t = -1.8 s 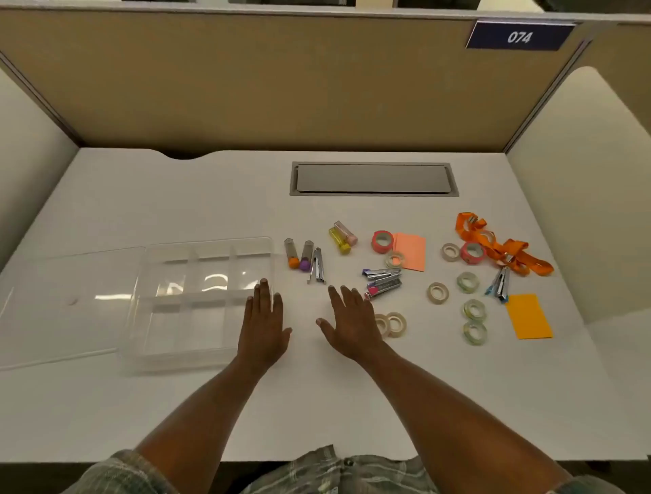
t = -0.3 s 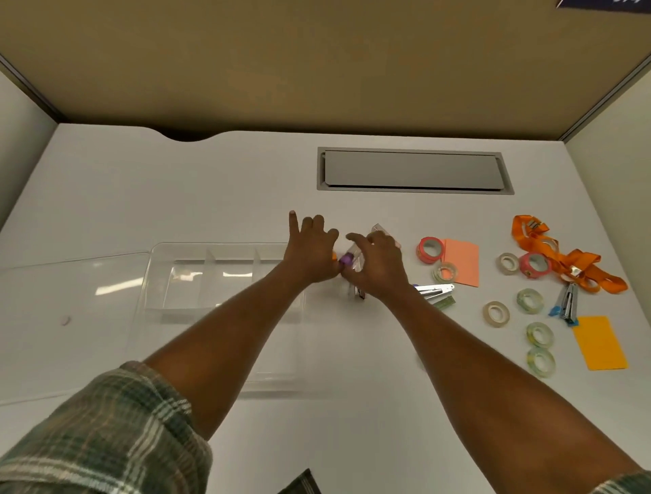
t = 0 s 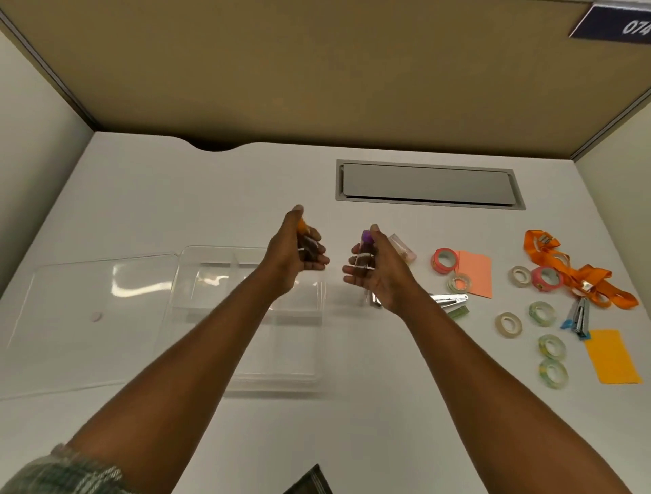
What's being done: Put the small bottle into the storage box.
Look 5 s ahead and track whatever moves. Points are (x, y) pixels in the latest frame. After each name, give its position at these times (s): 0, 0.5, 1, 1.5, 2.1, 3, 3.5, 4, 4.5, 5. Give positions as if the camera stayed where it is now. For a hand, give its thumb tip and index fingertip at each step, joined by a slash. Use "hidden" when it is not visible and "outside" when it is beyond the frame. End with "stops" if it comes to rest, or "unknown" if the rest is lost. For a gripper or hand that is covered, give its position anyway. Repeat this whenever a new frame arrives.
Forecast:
small bottle with orange cap: (305, 239) (295, 267) hidden hidden (316, 288) stops
small bottle with purple cap: (364, 253) (306, 293) (306, 276) (304, 280) stops
small bottle with pink cap: (403, 249) (403, 249) (403, 249) (403, 249) (402, 249) (431, 249) (343, 270) (323, 274) (306, 277) (306, 282)
left hand: (303, 210)/(321, 242) (302, 275)/(306, 283) (302, 274)/(316, 278) (337, 247)/(322, 245) (413, 271)/(395, 246) (417, 261)/(403, 262) (299, 254)/(303, 271) (301, 291)/(293, 269) (307, 294)/(296, 279) (298, 308)/(308, 300)
right hand: (368, 230)/(352, 251) (303, 267)/(293, 276) (307, 255)/(293, 269) (368, 247)/(357, 266) (410, 270)/(408, 248) (431, 250)/(439, 243) (330, 273)/(333, 262) (302, 290)/(307, 268) (307, 287)/(314, 271) (321, 330)/(332, 320)

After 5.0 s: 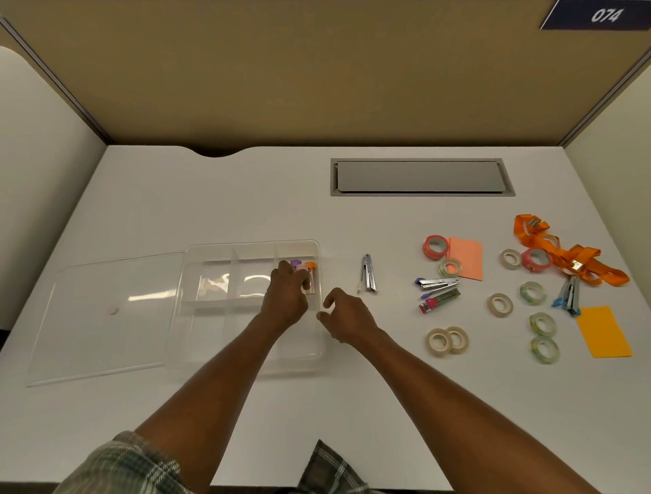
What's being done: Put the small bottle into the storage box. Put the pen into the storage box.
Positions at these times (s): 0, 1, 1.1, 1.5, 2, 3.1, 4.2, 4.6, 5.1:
white and silver mini stapler: (368, 274) (368, 282) (365, 287) (386, 299) (329, 302) (291, 337) (292, 328) stops
pink and silver mini stapler: (439, 299) (433, 306) (430, 308) (440, 299) (371, 299) (297, 334) (307, 332) stops
purple and silver mini stapler: (436, 286) (436, 286) (436, 286) (436, 286) (436, 286) (436, 286) (436, 286) (450, 286) (454, 294)
left hand: (295, 295)/(304, 287) (377, 307)/(387, 293) (380, 308)/(387, 296) (386, 306)/(383, 296) (323, 289)/(334, 288) (280, 277)/(298, 298) (441, 305)/(432, 282) (431, 300)/(431, 289) (459, 293)/(442, 293)
right hand: (317, 313)/(328, 305) (450, 311)/(435, 294) (448, 315)/(436, 300) (432, 299)/(434, 290) (357, 283)/(356, 279) (291, 277)/(284, 297) (476, 297)/(480, 297) (560, 307)/(568, 288) (559, 302)/(561, 295)

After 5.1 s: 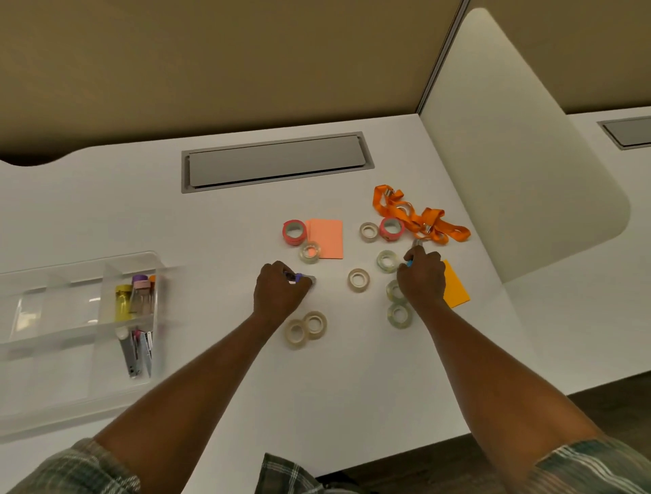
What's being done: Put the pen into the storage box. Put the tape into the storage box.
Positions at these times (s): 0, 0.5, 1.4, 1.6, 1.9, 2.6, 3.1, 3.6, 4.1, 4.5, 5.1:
purple and silver mini stapler: (302, 279) (249, 296) (97, 346) (102, 347) (106, 350) (115, 356) (122, 361) stops
blue and silver mini stapler: (415, 254) (307, 245) (143, 336) (136, 340) (135, 344) (139, 344) stops
beige tape roll: (296, 332) (296, 332) (296, 332) (296, 332) (296, 332) (296, 332) (296, 332) (296, 331) (279, 350) (183, 344) (64, 368)
beige tape roll: (314, 324) (314, 324) (314, 324) (314, 324) (314, 324) (314, 324) (314, 324) (316, 323) (307, 326) (230, 325) (89, 357)
left hand: (306, 278)/(291, 281) (245, 282)/(248, 288) (101, 349)/(84, 341) (107, 352)/(86, 343) (111, 353)/(100, 338) (118, 339)/(115, 330) (198, 336)/(190, 320) (295, 371)/(293, 337) (286, 354)/(273, 351) (157, 345)/(191, 332) (61, 380)/(43, 356)
right hand: (406, 267)/(410, 259) (319, 246)/(324, 244) (113, 341)/(135, 343) (111, 353)/(127, 342) (123, 344)/(130, 338) (121, 340)/(129, 322) (206, 316)/(215, 304) (314, 348)/(309, 315) (303, 323)/(307, 318) (224, 319)/(215, 321) (66, 355)/(63, 355)

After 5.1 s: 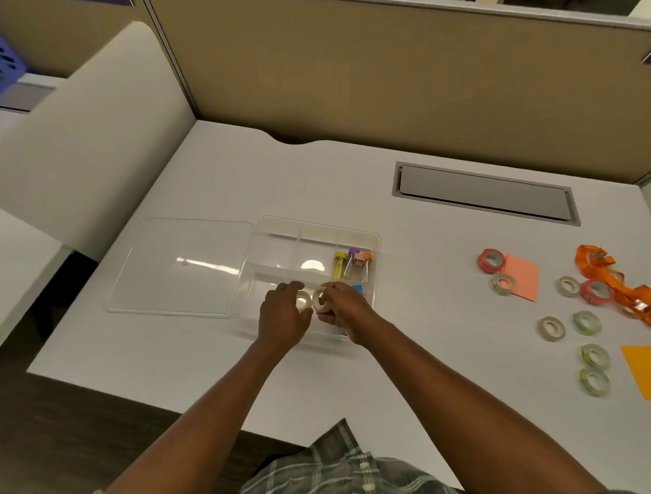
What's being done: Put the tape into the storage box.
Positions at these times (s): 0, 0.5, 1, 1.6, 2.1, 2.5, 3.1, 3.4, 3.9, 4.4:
beige tape roll: (303, 300) (301, 308) (299, 316) stops
beige tape roll: (321, 299) (313, 290) (308, 293) (308, 293) (308, 293) (308, 293) (308, 293) hidden hidden hidden
beige tape roll: (551, 328) (551, 328) (551, 328) (551, 328) (551, 329) (487, 321) (377, 308) (310, 314) (307, 298) hidden
greenish clear tape roll: (594, 381) (594, 381) (594, 381) (594, 381) (582, 380) (547, 364) (405, 297) (333, 293) (319, 292) hidden
left hand: (311, 309)/(301, 286) (311, 316)/(303, 283) (375, 301)/(369, 276) (533, 361)/(532, 331) (543, 366)/(556, 333) (498, 358)/(502, 344) (386, 314)/(378, 291) (320, 324)/(308, 301) (294, 309)/(302, 288) (305, 300)/(309, 282)
right hand: (324, 292)/(320, 291) (321, 283)/(319, 284) (382, 293)/(374, 284) (554, 348)/(564, 340) (582, 391)/(594, 376) (548, 364)/(549, 351) (402, 293)/(402, 286) (324, 303)/(331, 282) (312, 303)/(316, 284) (334, 297)/(336, 281)

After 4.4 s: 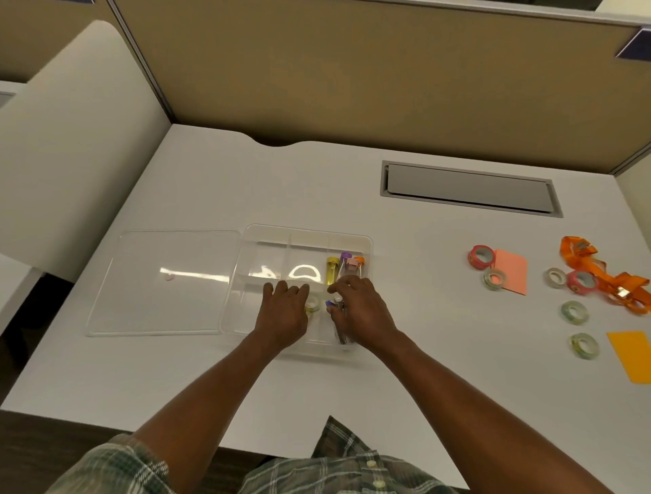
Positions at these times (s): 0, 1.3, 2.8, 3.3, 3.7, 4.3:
greenish clear tape roll: (584, 345) (570, 347) (390, 328) (312, 323) (297, 311) hidden
greenish clear tape roll: (574, 312) (574, 312) (431, 303) (333, 303) (312, 305) hidden
left hand: (300, 310)/(302, 290) (551, 358)/(533, 341) (393, 309)/(399, 329) (324, 330)/(311, 312) (304, 329)/(291, 294) (365, 311)/(355, 286)
right hand: (330, 305)/(331, 289) (569, 355)/(576, 339) (440, 295)/(424, 302) (323, 311)/(332, 292) (305, 317)/(308, 289) (368, 306)/(372, 286)

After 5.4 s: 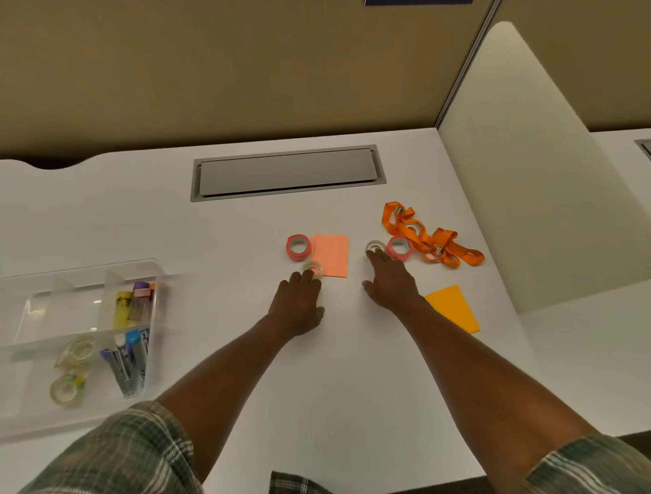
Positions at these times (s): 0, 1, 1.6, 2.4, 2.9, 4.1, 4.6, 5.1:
clear tape roll: (312, 270) (198, 346) (45, 377) hidden hidden hidden hidden hidden
pale beige tape roll: (375, 249) (226, 323) (51, 358) hidden hidden hidden hidden hidden
small translucent tape roll: (414, 228) (414, 228) (414, 228) (414, 228) (414, 228) (408, 230) (378, 260) (240, 304)
orange lanyard: (403, 223) (403, 223) (403, 223) (403, 223) (403, 223) (399, 221) (383, 238) (360, 262)
left hand: (321, 308)/(312, 287) (195, 351)/(197, 322) (49, 390)/(36, 368) (122, 353)/(112, 332) (302, 326)/(298, 288) (331, 313)/(326, 278) (333, 311)/(326, 278) (229, 301)/(239, 307)
right hand: (365, 284)/(372, 253) (233, 321)/(229, 306) (44, 370)/(49, 349) (127, 345)/(132, 330) (330, 311)/(335, 299) (416, 233)/(416, 221) (378, 258)/(389, 254) (250, 312)/(264, 301)

